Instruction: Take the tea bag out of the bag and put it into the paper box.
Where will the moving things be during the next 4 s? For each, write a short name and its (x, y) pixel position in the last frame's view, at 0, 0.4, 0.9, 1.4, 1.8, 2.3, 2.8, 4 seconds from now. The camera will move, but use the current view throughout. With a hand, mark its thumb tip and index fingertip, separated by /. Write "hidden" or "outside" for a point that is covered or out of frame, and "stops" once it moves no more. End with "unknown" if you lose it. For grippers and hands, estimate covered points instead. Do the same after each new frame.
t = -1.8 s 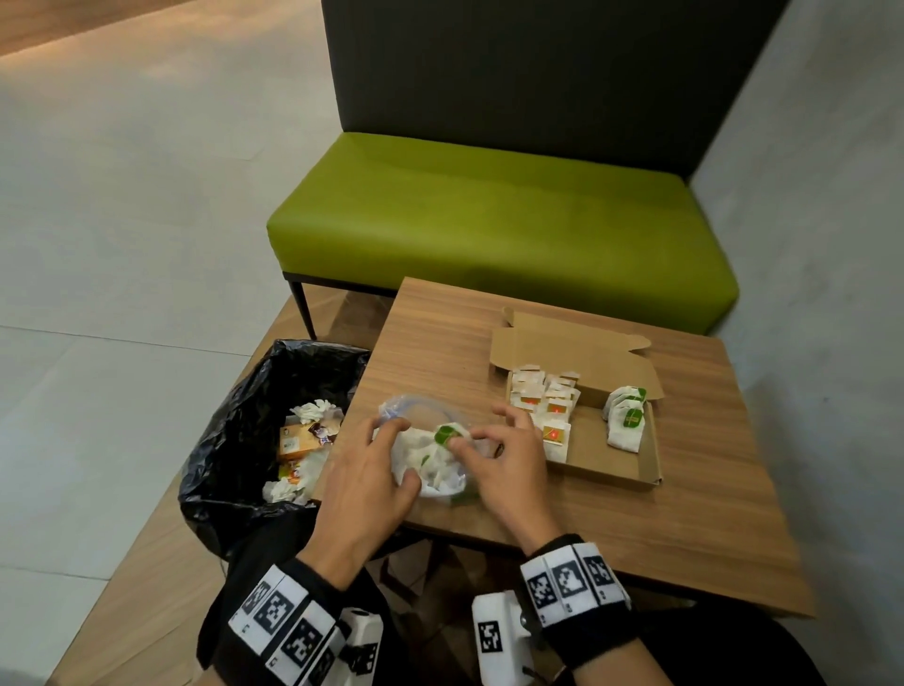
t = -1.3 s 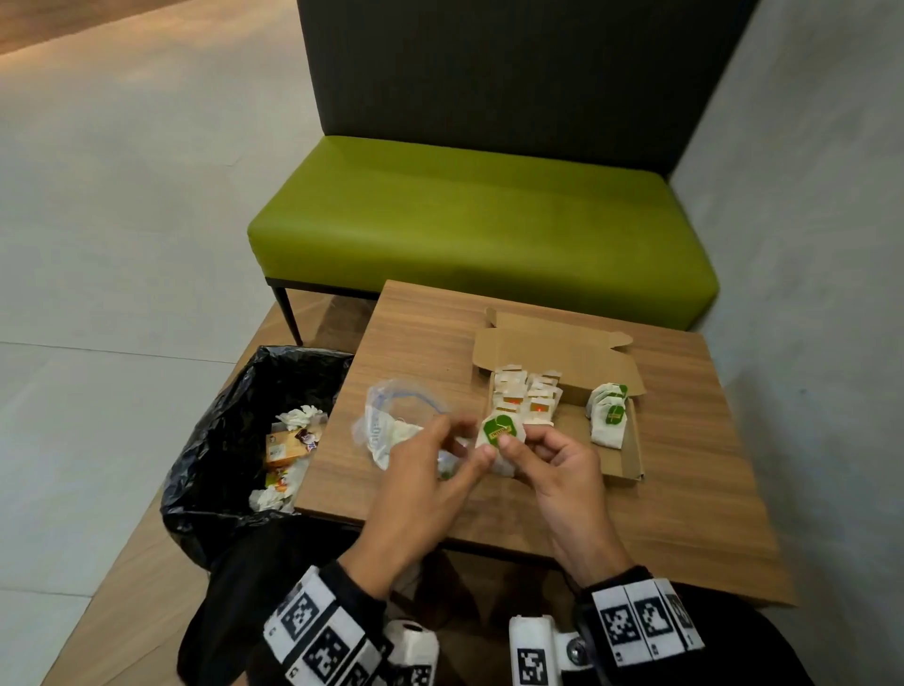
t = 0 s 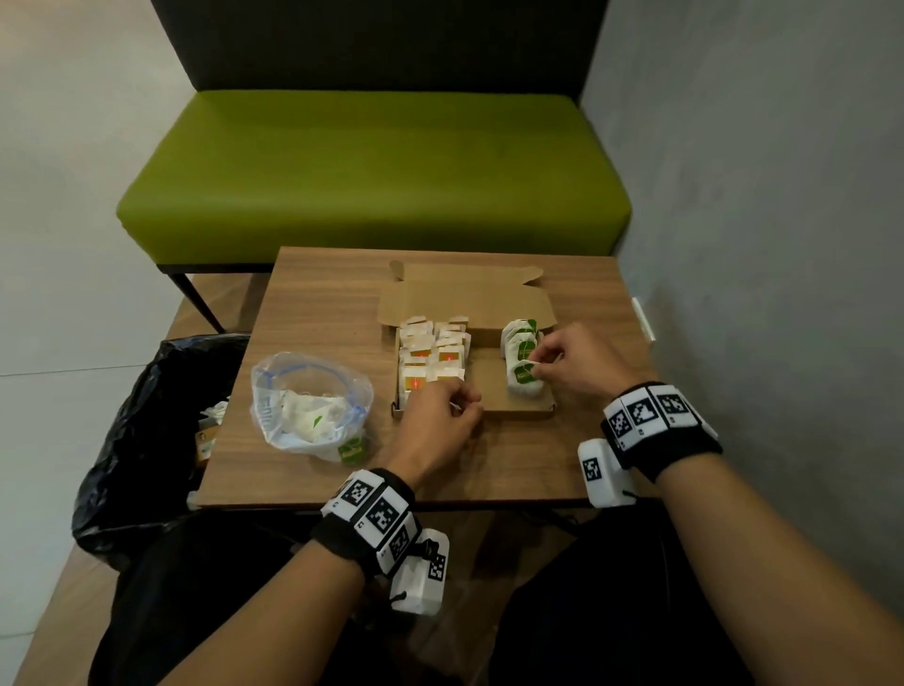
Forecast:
clear plastic bag: (312, 406) (312, 406) (341, 419) (324, 442) (339, 453) (343, 475) (346, 451) (351, 443)
left hand: (478, 398)/(482, 394) (478, 403)/(482, 396) (326, 370)/(341, 359) (297, 406)/(277, 380) (291, 411)/(298, 436) (300, 412)/(313, 404) (302, 404)/(301, 406) (320, 429)/(323, 407)
right hand: (529, 370)/(525, 364) (532, 353)/(531, 339) (380, 403)/(395, 415) (345, 414)/(352, 400) (374, 412)/(364, 426) (373, 404)/(366, 424) (358, 415)/(367, 385) (346, 421)/(348, 406)

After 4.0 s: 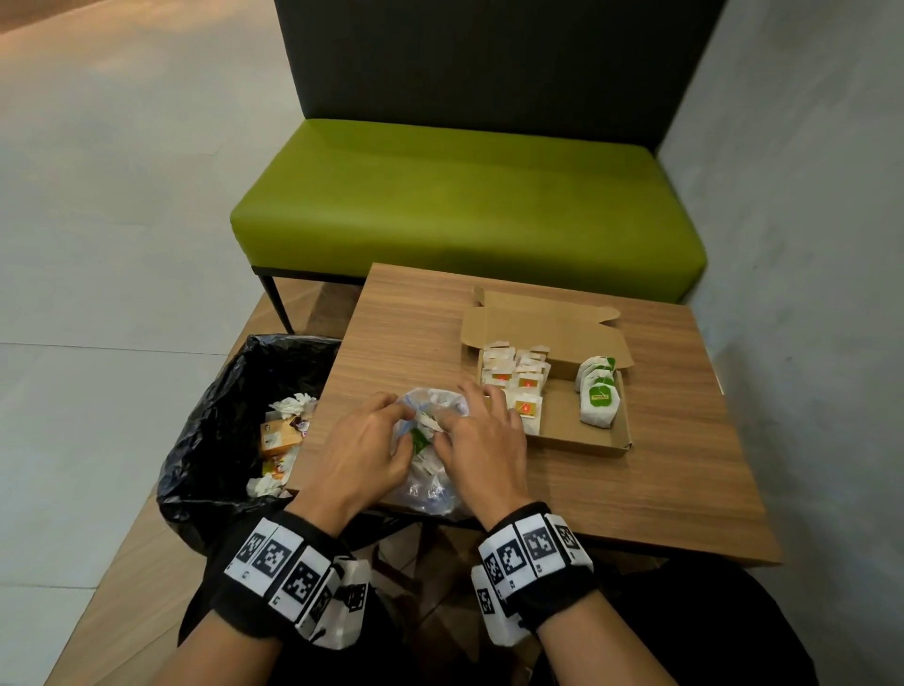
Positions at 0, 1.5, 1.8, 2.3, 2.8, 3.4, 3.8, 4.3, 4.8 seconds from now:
clear plastic bag: (428, 453) (389, 385) (390, 396) stops
white tea bag with green tag: hidden (494, 466) (506, 460) (515, 437) (505, 454) (516, 562) (499, 495) (494, 468) (502, 461)
left hand: (413, 435)/(415, 414) (434, 422)/(432, 401) (496, 456)/(496, 418) (516, 439)/(524, 423) (507, 455)/(512, 434) (523, 538)/(515, 547) (497, 470)/(495, 484) (492, 444)/(496, 464) (499, 450)/(508, 457)
right hand: (435, 430)/(435, 417) (499, 498)/(501, 486) (520, 449)/(516, 444) (529, 480)/(523, 401) (496, 541)/(488, 530) (610, 425)/(508, 439) (601, 525)/(543, 591) (493, 626)/(477, 622) (488, 553)/(511, 479)

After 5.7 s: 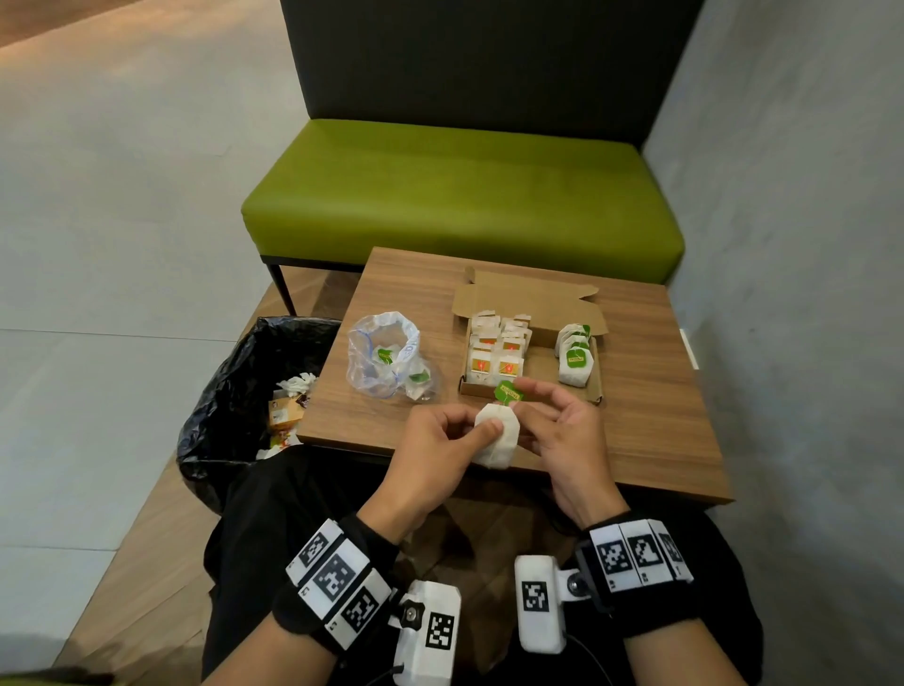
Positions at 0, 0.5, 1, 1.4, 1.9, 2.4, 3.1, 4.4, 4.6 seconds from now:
white tea bag with green tag: (496, 434) (488, 436) (494, 426) (517, 409) (576, 374) (574, 364) stops
white tea bag with green tag: (487, 430) (487, 430) (487, 430) (487, 430) (487, 430) (495, 427) (497, 428) (492, 410) (494, 410)
left hand: (497, 419)/(504, 425) (488, 421)/(502, 431) (496, 426)/(503, 418) (523, 418)/(527, 414) (487, 418)/(486, 400) (495, 442)/(489, 413) (486, 433)/(490, 431) (488, 415)/(496, 404) (492, 410)/(498, 403)
right hand: (513, 404)/(514, 382) (508, 432)/(495, 417) (508, 426)/(506, 394) (525, 407)/(522, 397) (580, 371)/(578, 367) (582, 354)/(586, 344) (499, 431)/(510, 432) (494, 415)/(496, 393) (497, 416)/(500, 393)

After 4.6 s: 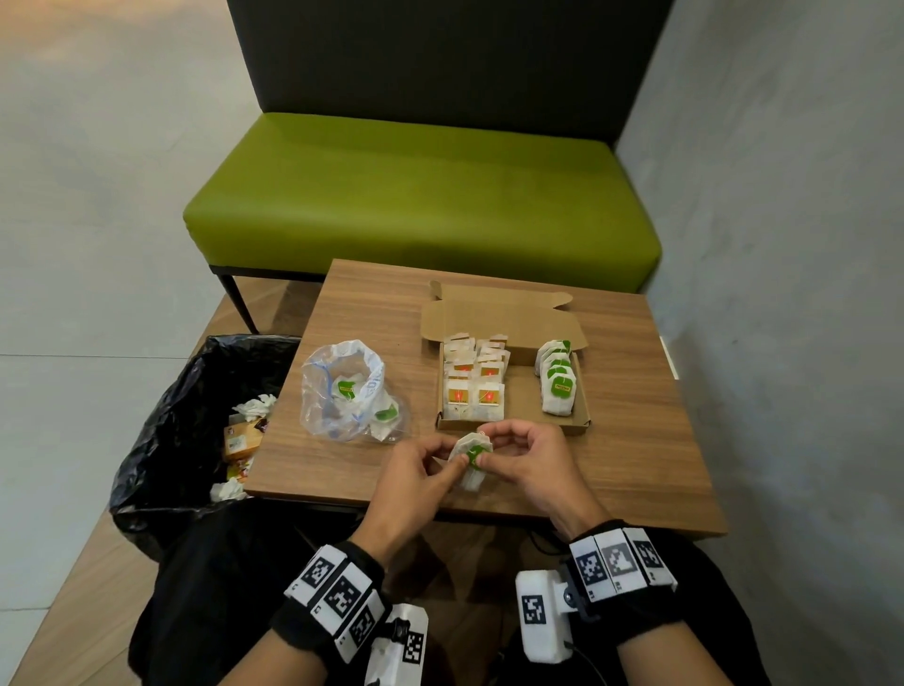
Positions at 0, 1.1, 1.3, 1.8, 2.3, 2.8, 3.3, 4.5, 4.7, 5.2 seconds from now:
clear plastic bag: (350, 392) (350, 392) (350, 392) (350, 392) (350, 392) (365, 392) (359, 425) (395, 509) (396, 512) (392, 472)
white tea bag with green tag: (470, 460) (558, 407) stops
left hand: (467, 455)/(475, 447) (492, 450)/(485, 404) (492, 451)/(485, 404) (491, 453)/(486, 404) (491, 454)/(486, 407) (348, 371)/(349, 356) (349, 437)/(341, 427) (387, 545)/(393, 445) (387, 551)/(394, 452) (396, 511)/(372, 426)
right hand: (473, 462)/(476, 434) (558, 395)/(560, 381) (559, 412)/(565, 373) (554, 418)/(571, 373) (564, 412)/(570, 384) (511, 402)/(515, 391) (375, 425)/(399, 392) (405, 524)/(403, 484) (405, 507)/(406, 487) (405, 461)/(398, 449)

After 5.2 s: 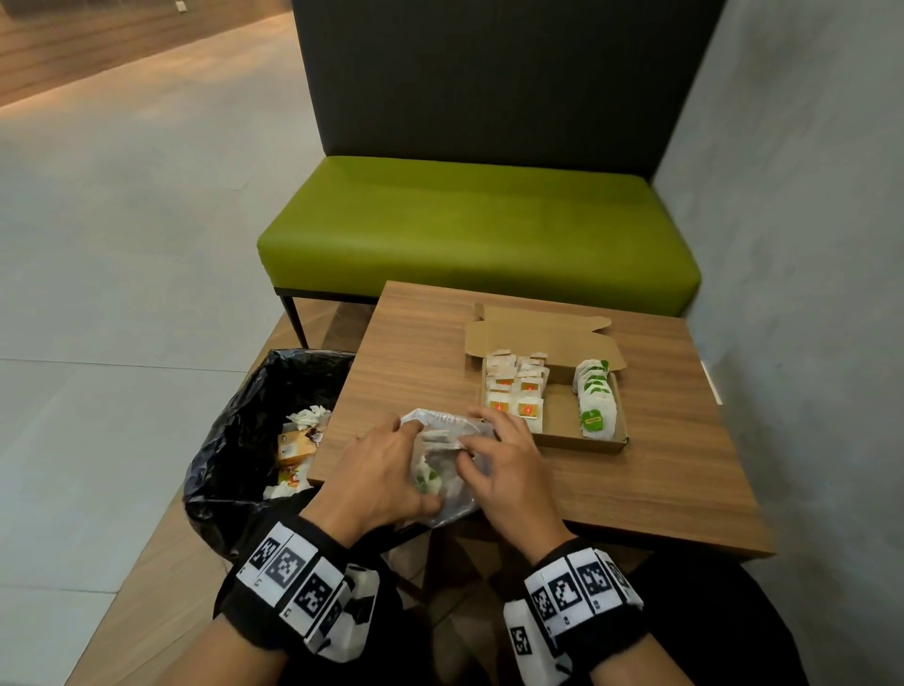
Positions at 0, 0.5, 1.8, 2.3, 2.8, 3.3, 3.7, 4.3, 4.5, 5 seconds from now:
clear plastic bag: (442, 465) (411, 402) (400, 399) stops
white tea bag with green tag: (445, 441) (507, 415) (515, 476) (516, 459) (521, 455) (516, 456) (529, 453) (600, 423) (596, 422) (598, 414)
left hand: (446, 499)/(424, 423) (422, 439)/(391, 395) (505, 469)/(503, 461) (514, 460)/(515, 461) (538, 474)/(521, 432) (515, 458)/(526, 446) (533, 450)/(536, 439) (523, 458)/(525, 439) (516, 456)/(521, 441) (519, 479)/(517, 451)
right hand: (456, 452)/(448, 444) (520, 407)/(515, 413) (527, 480)/(528, 472) (531, 456)/(533, 443) (532, 443)/(530, 435) (525, 448)/(528, 438) (540, 447)/(537, 438) (606, 419)/(603, 414) (600, 412)/(597, 406) (568, 438)/(568, 430)

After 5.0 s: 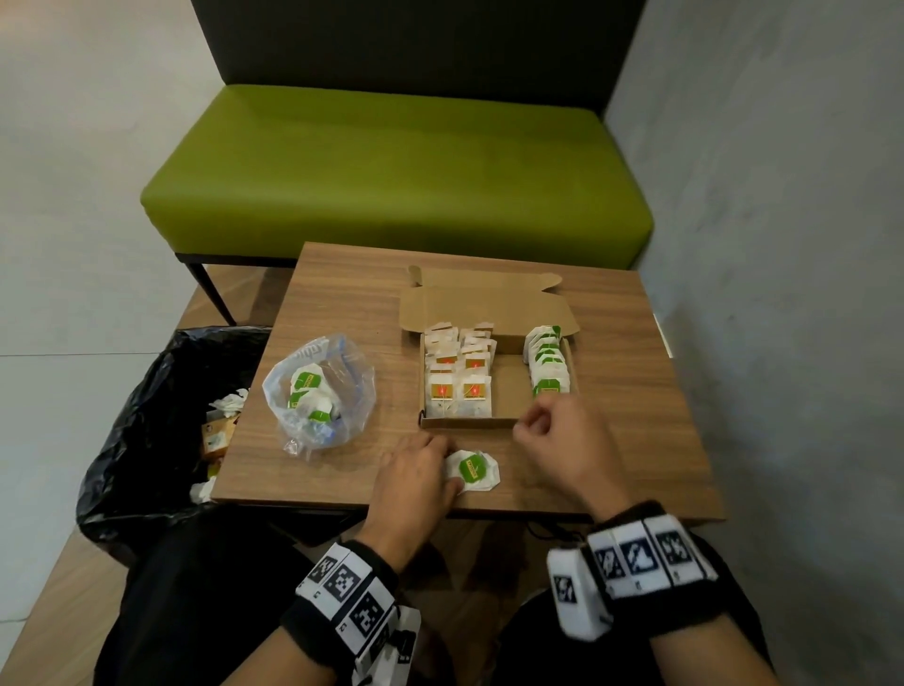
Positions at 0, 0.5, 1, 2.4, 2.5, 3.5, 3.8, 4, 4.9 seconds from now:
clear plastic bag: (319, 393) (319, 393) (319, 393) (319, 393) (319, 393) (319, 393) (319, 393) (319, 393) (359, 465)
white tea bag with green tag: (473, 470) (427, 450) (442, 453) (483, 441) (486, 439) (509, 347) stops
left hand: (466, 472)/(463, 440) (433, 460)/(426, 461) (433, 448)/(440, 450) (472, 435)/(469, 419) (477, 437)/(475, 415) (485, 439)/(487, 404) (485, 442)/(488, 408) (474, 427)/(480, 397) (326, 487)/(343, 439)
right hand: (518, 423)/(518, 413) (482, 472)/(483, 455) (494, 458)/(487, 450) (493, 433)/(493, 420) (496, 430)/(494, 417) (522, 334)/(518, 332) (515, 336)/(511, 324) (529, 336)/(520, 319) (368, 474)/(368, 451)

